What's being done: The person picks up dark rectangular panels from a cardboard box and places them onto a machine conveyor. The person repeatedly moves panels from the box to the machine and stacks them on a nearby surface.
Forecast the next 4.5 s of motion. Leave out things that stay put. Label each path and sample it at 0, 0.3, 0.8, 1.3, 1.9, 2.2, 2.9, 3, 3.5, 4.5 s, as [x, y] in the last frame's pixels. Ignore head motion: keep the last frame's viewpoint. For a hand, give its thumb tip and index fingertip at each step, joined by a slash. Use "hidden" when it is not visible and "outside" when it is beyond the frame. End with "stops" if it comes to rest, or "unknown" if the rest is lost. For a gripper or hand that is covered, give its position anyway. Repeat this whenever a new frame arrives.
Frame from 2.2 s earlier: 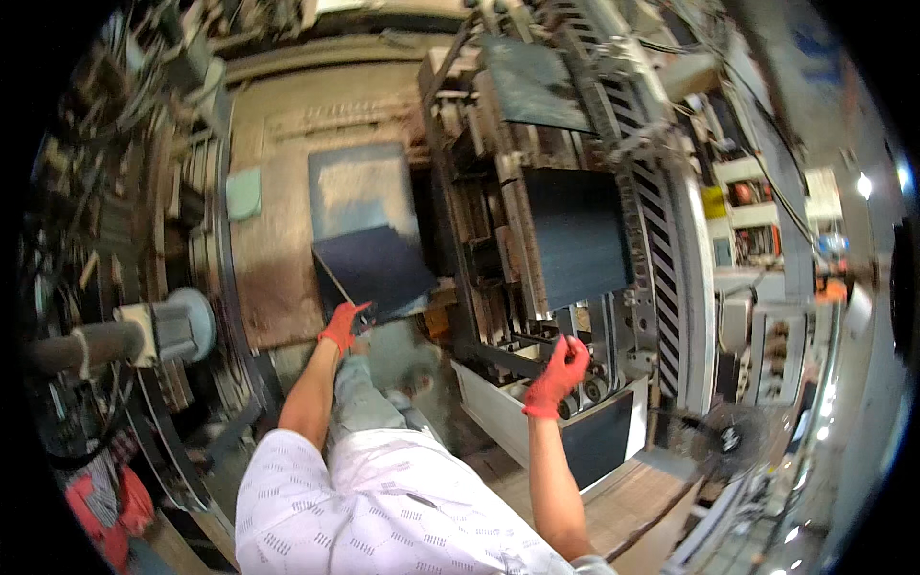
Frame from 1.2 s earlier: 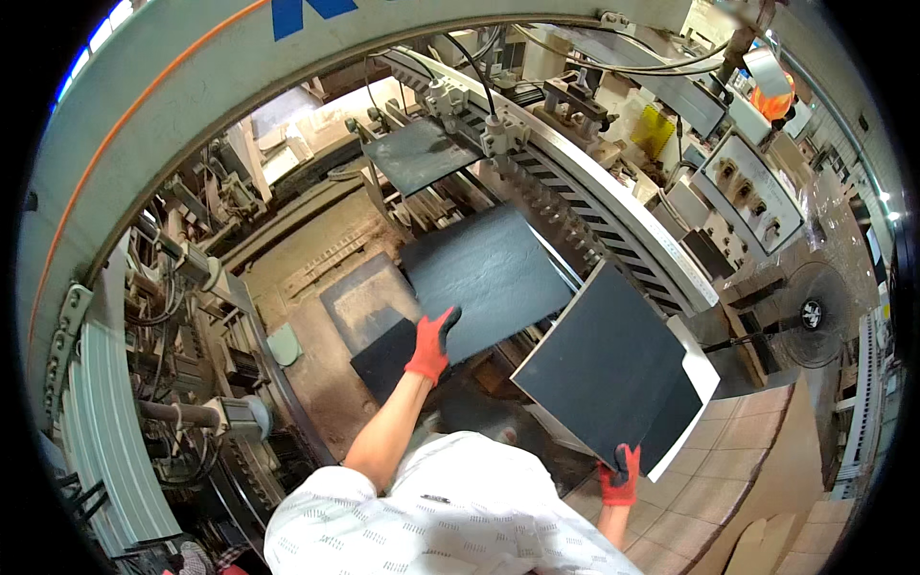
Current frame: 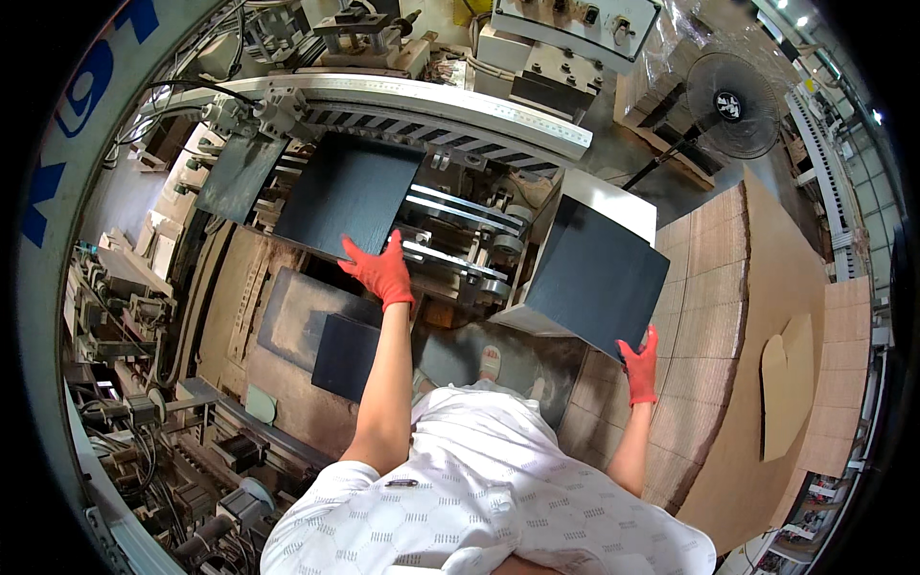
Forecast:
dark rectangular panel: [349, 197] [353, 195] [350, 195] [345, 196] [340, 207] stops
left hand: [396, 234]/[340, 238] [390, 230]/[337, 236] [390, 228]/[335, 235] [392, 227]/[336, 234] [396, 225]/[337, 232] [359, 238]/[317, 249] [326, 238]/[323, 236] [325, 238]/[324, 235] [324, 243]/[325, 238] [302, 251]/[269, 254]
right hand: [621, 342]/[637, 325] [616, 332]/[640, 309] [616, 328]/[637, 307] [628, 316]/[635, 305] [519, 317]/[515, 300] [471, 281]/[467, 262] [445, 255]/[455, 245] stops

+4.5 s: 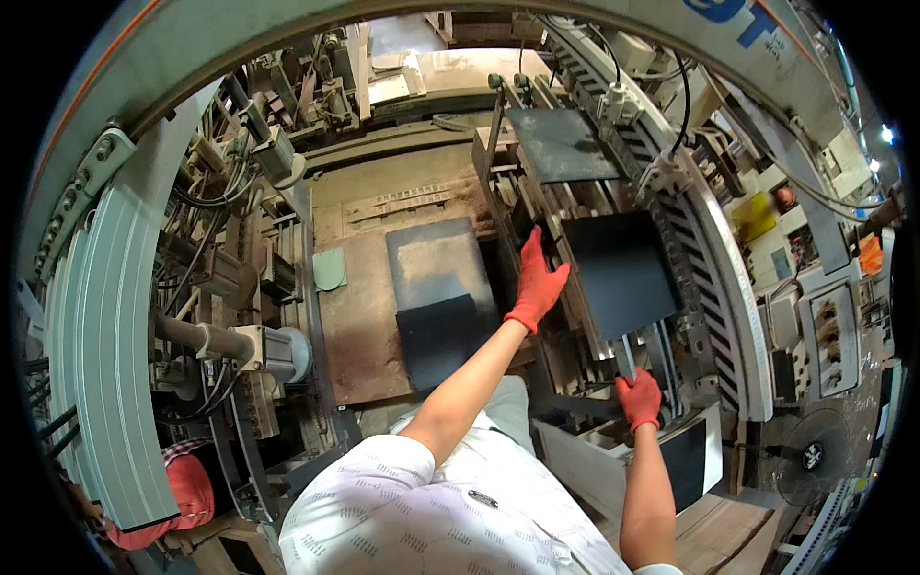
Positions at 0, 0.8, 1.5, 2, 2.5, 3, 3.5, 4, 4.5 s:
dark rectangular panel: [621, 273] [630, 276] [613, 264] [604, 257] [603, 259] [608, 271] [614, 344] [636, 480] [639, 502]
left hand: [562, 261]/[537, 228] [579, 301]/[577, 309] [563, 311]/[570, 293] [551, 288]/[561, 269] [551, 293]/[564, 269] [567, 286]/[572, 289] [564, 376]/[567, 380] [606, 373]/[639, 355] [611, 380]/[606, 369]
right hand: [619, 379]/[630, 377] [608, 373]/[617, 370] [604, 370]/[611, 365] [602, 368]/[610, 360] [604, 370]/[612, 364] [612, 371]/[624, 368] [580, 395]/[592, 382] [567, 533]/[598, 527] [625, 537]/[622, 553]

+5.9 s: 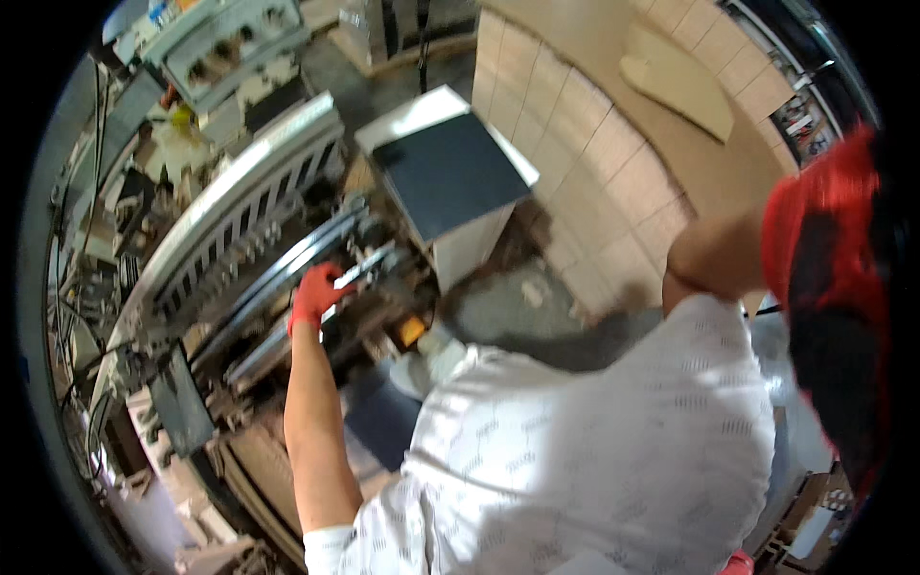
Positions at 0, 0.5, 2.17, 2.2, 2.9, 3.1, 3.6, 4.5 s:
left hand: [349, 286]/[339, 275] [358, 292]/[343, 278] [356, 288]/[347, 277] [359, 285]/[350, 274] [338, 308]/[341, 305] [338, 302]/[341, 299] [347, 298]/[348, 293] [351, 288]/[338, 281]

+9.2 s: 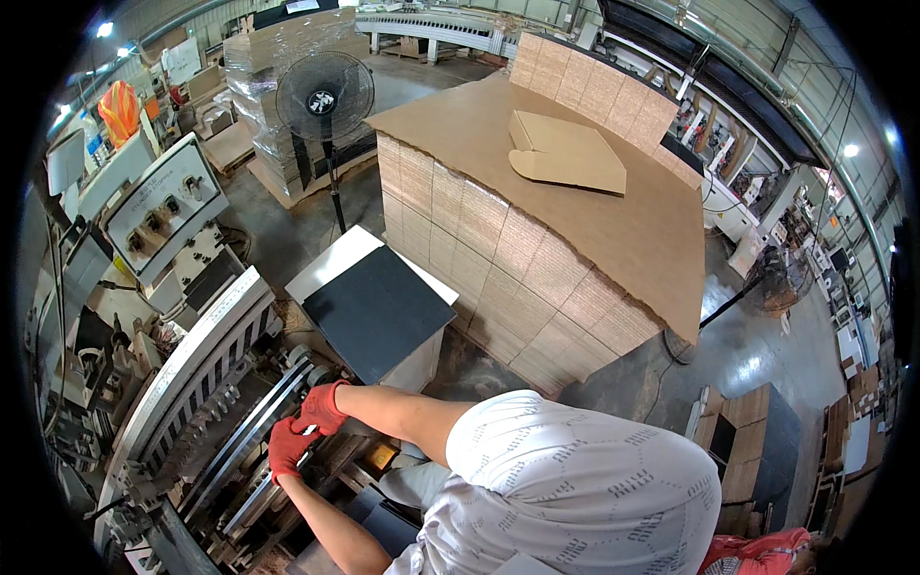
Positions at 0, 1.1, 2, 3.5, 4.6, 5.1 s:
dark rectangular panel: [388, 529] [388, 529] [388, 529] [385, 526] [262, 483] [235, 489]
left hand: [318, 432]/[303, 430] [321, 432]/[302, 430] [328, 418]/[307, 417] [408, 518]/[429, 524] [299, 506]/[297, 510] [262, 509]/[267, 517]
right hand: [322, 432]/[307, 428] [320, 433]/[305, 428] [334, 420]/[320, 413] [326, 419]/[325, 404] [324, 425]/[320, 416] [325, 438]/[317, 432]

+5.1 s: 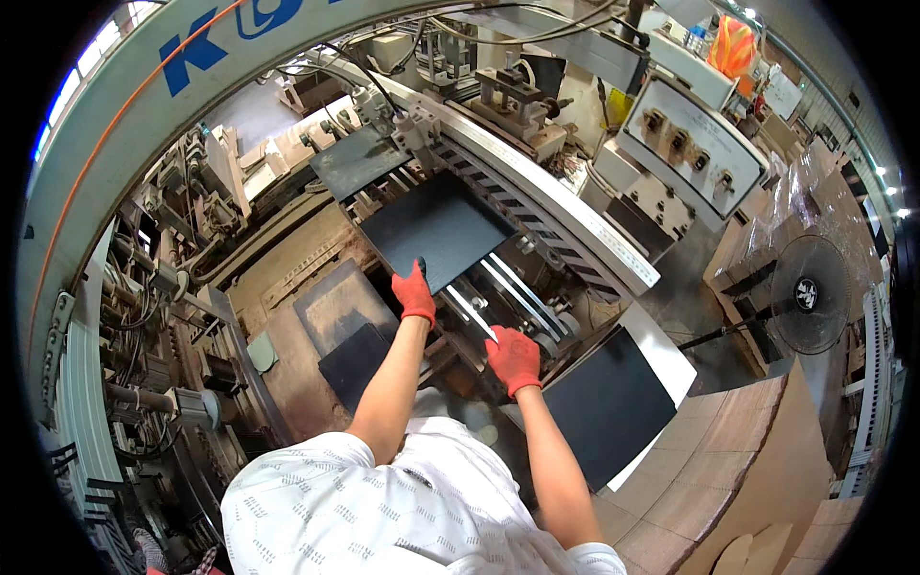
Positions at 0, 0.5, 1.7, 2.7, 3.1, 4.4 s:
dark rectangular panel: [437, 231] [452, 232] [432, 212] [442, 217] [445, 221] [451, 240]
stack of dark panels: hidden hidden [609, 413] [614, 402] [628, 410] [625, 437]
left hand: [417, 258]/[409, 260] [438, 278]/[431, 245] [411, 229]/[407, 226] [423, 238]/[413, 238] [417, 233]/[412, 240] [559, 415]/[556, 409]
right hand: [488, 341]/[495, 333] [507, 386]/[515, 377] [584, 446]/[575, 449] [632, 462]/[615, 458] [643, 457]/[629, 459] [609, 491]/[620, 479]

